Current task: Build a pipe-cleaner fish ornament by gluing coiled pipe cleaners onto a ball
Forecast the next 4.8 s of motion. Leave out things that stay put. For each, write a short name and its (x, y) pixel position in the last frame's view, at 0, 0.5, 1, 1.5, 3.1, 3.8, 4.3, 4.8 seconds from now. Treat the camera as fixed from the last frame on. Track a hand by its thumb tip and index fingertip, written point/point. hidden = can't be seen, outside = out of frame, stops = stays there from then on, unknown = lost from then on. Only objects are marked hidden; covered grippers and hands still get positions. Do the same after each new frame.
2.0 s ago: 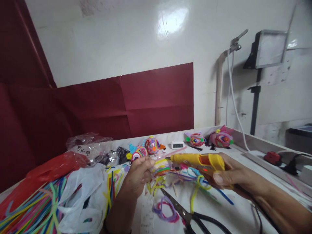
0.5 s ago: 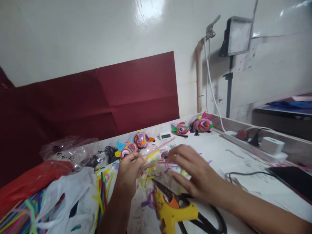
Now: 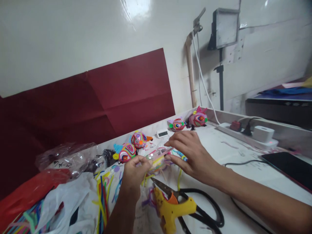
ball wrapped in colorful pipe cleaners: (157, 164) (159, 165) (161, 165) (162, 166) (168, 172) (168, 172) (168, 171) (170, 173)
right hand: (167, 155)/(166, 149) (167, 154)/(170, 157) (165, 157)/(170, 158) (166, 159)/(165, 150) (169, 171)/(172, 168) (168, 174)/(171, 171) (169, 170)/(170, 167) (170, 170)/(172, 168)

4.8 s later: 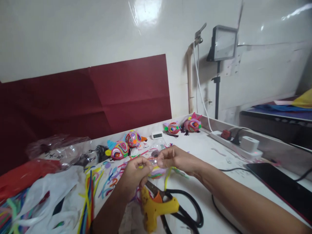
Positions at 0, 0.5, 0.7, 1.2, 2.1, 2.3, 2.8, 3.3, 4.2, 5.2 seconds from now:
yellow hot glue gun: (154, 207) (154, 207) (154, 207) (154, 207) (149, 210) (150, 210) (153, 181) (158, 150) stops
ball wrapped in colorful pipe cleaners: (156, 170) (154, 170) (154, 170) (149, 165) (117, 147) (115, 147) (122, 148) (125, 153) (127, 154) (129, 154)
left hand: (154, 166)/(150, 169) (153, 164)/(145, 169) (153, 163)/(145, 169) (147, 158)/(139, 165) (106, 147)/(105, 152) (104, 147)/(103, 153) (113, 147)/(111, 152) (122, 148)/(115, 159) (124, 149)/(118, 159) (125, 150)/(119, 160)
right hand: (156, 166)/(158, 166) (156, 166)/(155, 162) (155, 167)/(154, 163) (157, 157)/(155, 154) (167, 216)/(153, 203) (167, 208)/(151, 199) (172, 184)/(155, 166) (157, 162)/(152, 160) (157, 165)/(150, 155) (156, 164)/(149, 156)

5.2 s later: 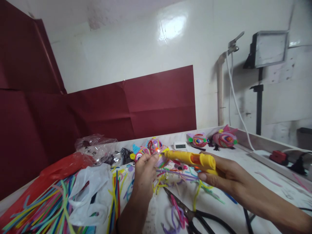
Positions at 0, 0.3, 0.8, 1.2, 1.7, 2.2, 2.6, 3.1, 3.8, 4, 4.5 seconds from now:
yellow hot glue gun: (194, 160) (194, 159) (194, 157) (195, 156) (195, 155) (195, 157) (195, 157) (196, 155) (199, 153) (199, 154) (197, 157)
right hand: (195, 174)/(184, 164) (196, 175)/(183, 161) (197, 173)/(183, 156) (197, 171)/(184, 154) (199, 170)/(186, 158) (199, 172)/(188, 163) (200, 172)/(189, 163) (200, 166)/(194, 165) (202, 164)/(190, 158) (203, 166)/(190, 157) (201, 172)/(191, 164)

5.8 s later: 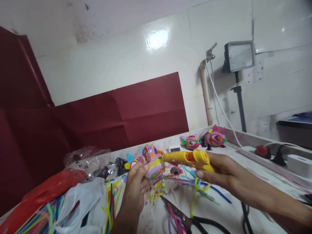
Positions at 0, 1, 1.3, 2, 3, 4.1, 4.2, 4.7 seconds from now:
yellow hot glue gun: (189, 158) (186, 165) (187, 163) (191, 158) (194, 161) (192, 162) (192, 162) (193, 159)
right hand: (193, 173)/(181, 162) (191, 178)/(183, 174) (191, 176)/(188, 175) (193, 171)/(187, 169) (203, 176)/(182, 155) (203, 178)/(181, 161) (204, 178)/(181, 157) (204, 176)/(184, 156)

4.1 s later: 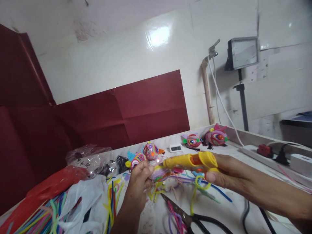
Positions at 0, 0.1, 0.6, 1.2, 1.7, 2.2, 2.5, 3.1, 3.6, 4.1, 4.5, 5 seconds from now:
yellow hot glue gun: (193, 161) (193, 160) (194, 157) (194, 158) (195, 158) (197, 154) (198, 153) (196, 157) (195, 159) (196, 158) (197, 155) (195, 158)
right hand: (204, 177)/(182, 159) (205, 177)/(182, 156) (205, 174)/(185, 154) (205, 175)/(185, 154) (204, 174)/(183, 155) (208, 171)/(186, 153) (208, 168)/(184, 151) (206, 172)/(187, 156) (204, 174)/(181, 156) (204, 171)/(185, 156) (206, 169)/(185, 155) (206, 172)/(184, 156)

